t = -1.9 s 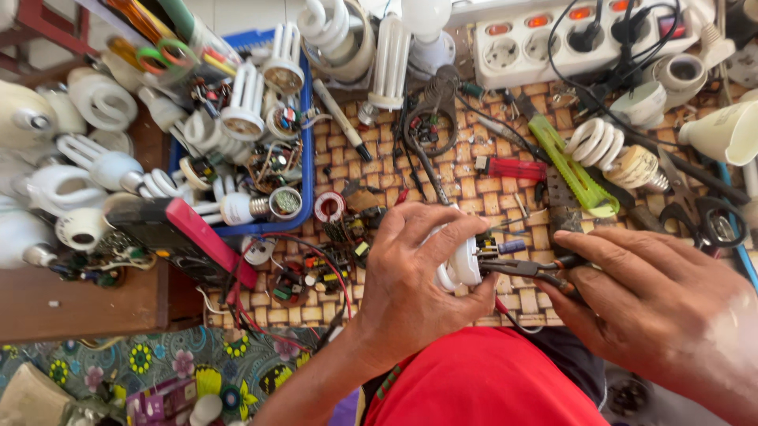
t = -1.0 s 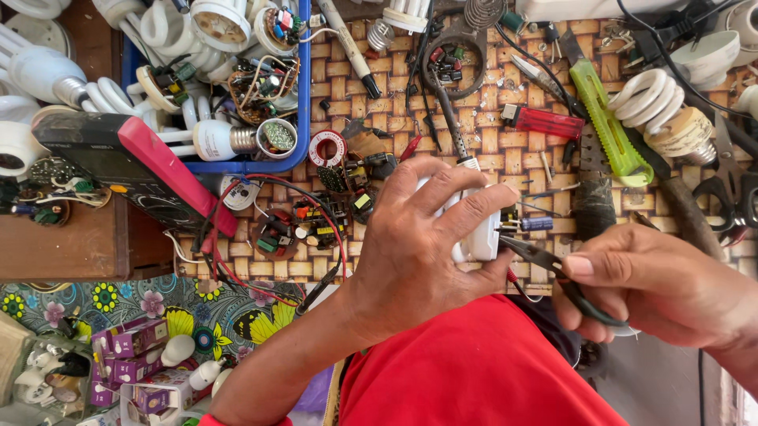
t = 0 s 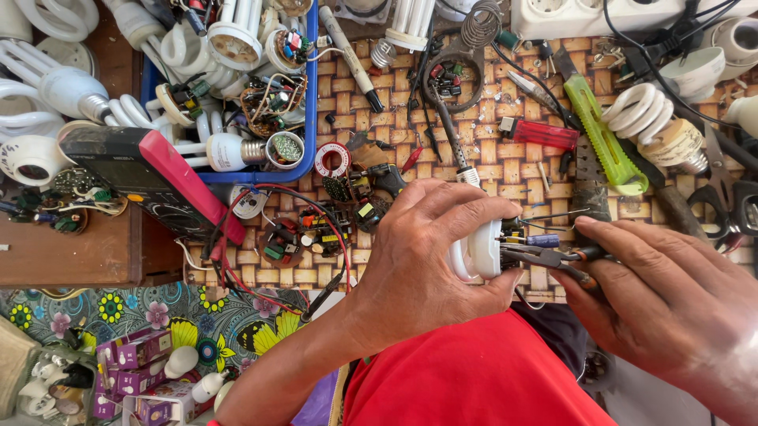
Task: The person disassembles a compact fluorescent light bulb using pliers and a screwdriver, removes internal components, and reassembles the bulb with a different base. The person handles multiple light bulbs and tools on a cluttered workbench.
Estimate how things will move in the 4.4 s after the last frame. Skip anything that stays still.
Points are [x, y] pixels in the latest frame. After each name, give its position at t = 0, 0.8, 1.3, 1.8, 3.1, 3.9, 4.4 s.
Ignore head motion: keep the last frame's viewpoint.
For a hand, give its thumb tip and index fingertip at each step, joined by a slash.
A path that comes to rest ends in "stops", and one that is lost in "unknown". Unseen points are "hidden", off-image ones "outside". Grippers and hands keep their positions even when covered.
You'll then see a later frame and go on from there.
white spiral fluorescent bulb with circuit board: [478, 250] [482, 249] [480, 238] [482, 231] [496, 222] [479, 238] [492, 254]
black-handled needle-nose pliers: [559, 259] [561, 260] [571, 267] [563, 264] [638, 181] [664, 179] [664, 174]
left hand: [518, 274]/[517, 209] [517, 270]/[516, 208] [511, 253]/[512, 206] [513, 249]/[515, 207] [509, 272]/[502, 178] [470, 234]/[480, 177] [487, 242]/[503, 195]
right hand: [555, 276]/[588, 266] [561, 277]/[596, 281] [557, 275]/[578, 316] [557, 264]/[578, 326] [631, 194]/[657, 189] [650, 187]/[660, 183] [616, 227]/[616, 214]

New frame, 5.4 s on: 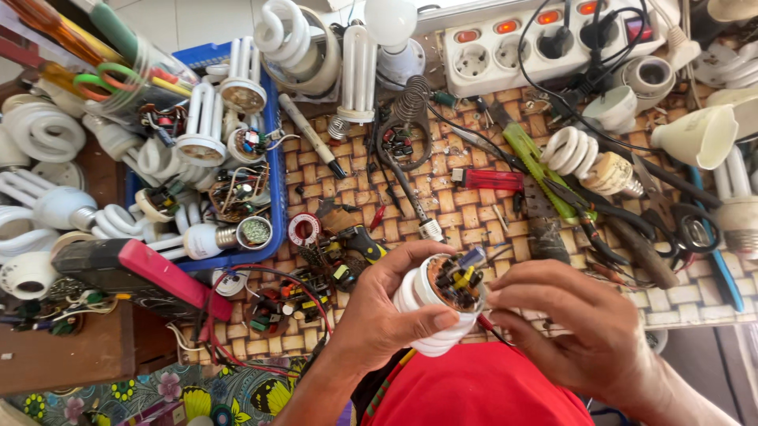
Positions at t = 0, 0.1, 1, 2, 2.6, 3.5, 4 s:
white spiral fluorescent bulb with circuit board: [437, 304] [437, 296] [454, 274] [474, 271] [483, 273] [503, 259] [487, 260]
white plastic bulb base housing: [698, 135] [698, 135] [698, 135] [625, 192] [559, 208] [554, 221] [539, 229]
left hand: [451, 317]/[449, 253] [449, 308]/[447, 247] [465, 275]/[460, 217] [515, 304]/[482, 222] [527, 299]/[496, 222] [534, 293]/[495, 224] [519, 293]/[477, 234]
right hand: [504, 312]/[497, 298] [550, 282]/[545, 270] [700, 155]/[718, 134] [666, 192]/[588, 157] [604, 186]/[550, 177] [584, 199]/[523, 193] [570, 214]/[520, 197]

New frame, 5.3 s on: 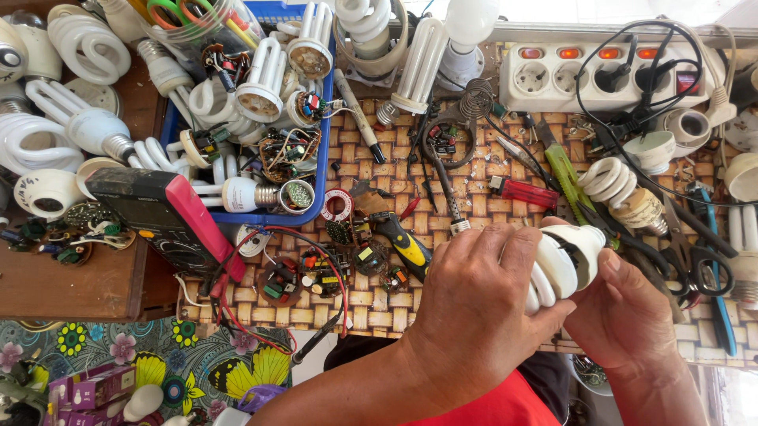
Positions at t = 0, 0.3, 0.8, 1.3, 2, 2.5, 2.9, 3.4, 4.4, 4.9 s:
white spiral fluorescent bulb with circuit board: [547, 272] [548, 274] [528, 282] [521, 283] [517, 280] [512, 277] [487, 283] [506, 322] [532, 334] [540, 346]
white plastic bulb base housing: [578, 252] [580, 254] [571, 263] [564, 267] [556, 265] [553, 262] [540, 258] [532, 259] [535, 260] [554, 272]
left hand: [570, 308]/[536, 248] [569, 308]/[539, 244] [566, 311]/[544, 235] [569, 312]/[546, 237] [566, 311]/[542, 238] [563, 309]/[538, 231] [545, 305]/[524, 241] [523, 288]/[531, 260] [551, 306]/[538, 233] [538, 297]/[557, 242]
right hand: [608, 256]/[555, 227] [610, 261]/[557, 226] [588, 282]/[559, 230] [569, 291]/[558, 236] [562, 294]/[556, 237] [567, 292]/[549, 234] [584, 291]/[562, 222] [529, 315]/[542, 242] [541, 304]/[527, 243] [599, 323]/[558, 252]

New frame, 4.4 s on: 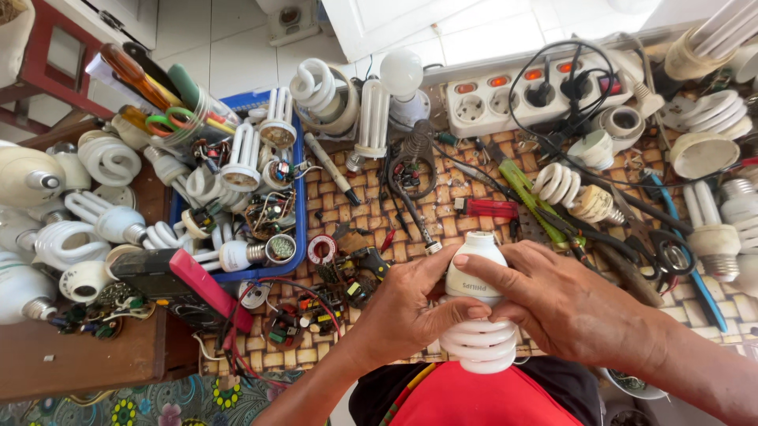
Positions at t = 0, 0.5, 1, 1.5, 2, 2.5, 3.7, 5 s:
white spiral fluorescent bulb with circuit board: [478, 338] [490, 348] [479, 395] [468, 424] outside outside [409, 357] [400, 359]
white plastic bulb base housing: [476, 272] [492, 280] [484, 329] [477, 380] [471, 383] [467, 384] [439, 338] [425, 334]
left hand: [483, 311]/[476, 248] [473, 305]/[498, 253] [470, 366]/[490, 294] [467, 423]/[482, 345] outside/[473, 353] outside/[456, 350] [467, 367]/[435, 307] [454, 363]/[424, 305]
right hand: [496, 311]/[469, 258] [537, 319]/[494, 262] [510, 373]/[473, 317] outside/[466, 393] outside/[461, 378] [486, 424]/[458, 381] [482, 340]/[476, 322] [457, 330]/[456, 321]

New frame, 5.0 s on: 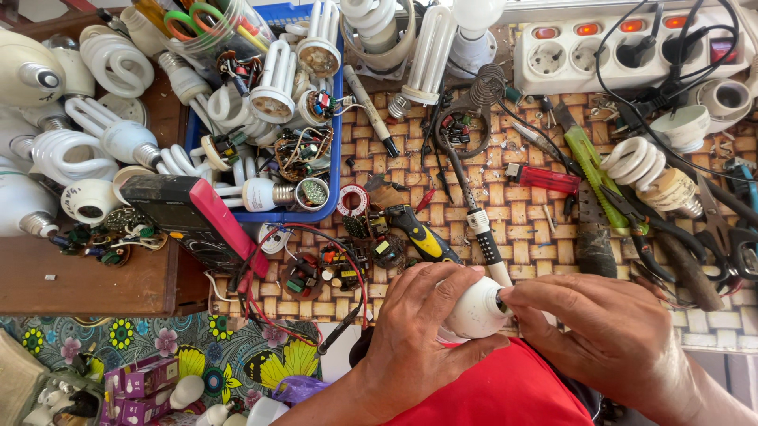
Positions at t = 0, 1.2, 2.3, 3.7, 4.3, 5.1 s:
white spiral fluorescent bulb with circuit board: [445, 329] [441, 318] hidden hidden hidden [484, 359]
left hand: [509, 341]/[480, 274] [508, 328]/[475, 268] [502, 318]/[479, 278] [486, 320]/[484, 281] [501, 323]/[485, 283] [499, 333]/[492, 288]
right hand: [514, 306]/[515, 296] [532, 303]/[528, 298] [520, 320]/[525, 314] [514, 290]/[516, 283] [507, 298]/[506, 290] [511, 290]/[508, 287]

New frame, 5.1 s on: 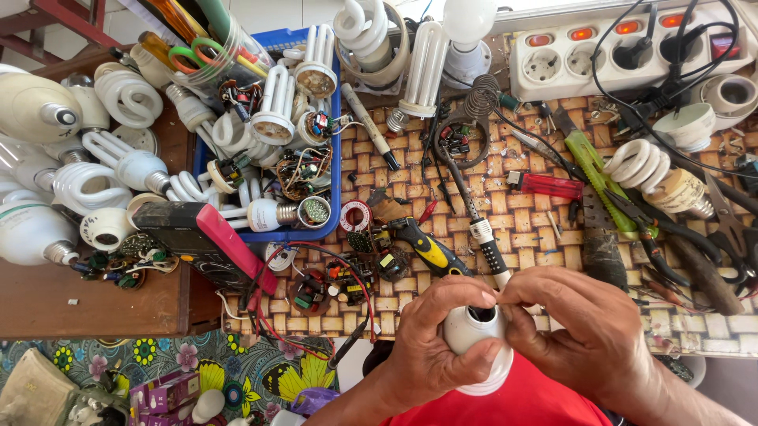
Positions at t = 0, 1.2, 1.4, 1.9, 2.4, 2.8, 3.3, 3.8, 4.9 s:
white spiral fluorescent bulb with circuit board: [483, 374] [496, 425] outside outside outside outside hidden hidden [637, 336]
white plastic bulb base housing: [475, 330] [497, 360] [511, 378] [510, 389] [519, 395] [519, 376] [520, 370] [521, 389] [649, 260]
left hand: [497, 347]/[489, 301] [517, 367]/[517, 338] [535, 392]/[534, 366] [526, 394]/[540, 370] [522, 405]/[545, 367] [549, 410]/[536, 346] [560, 403]/[530, 334] outside/[537, 352] [703, 283]/[655, 235]
right hand: [510, 302]/[507, 298] [545, 329]/[528, 314] [535, 331]/[508, 313] [520, 344]/[515, 351] [555, 344]/[544, 359] [568, 339]/[555, 347] [562, 332]/[555, 335] [566, 349]/[562, 360] [699, 266]/[706, 262]

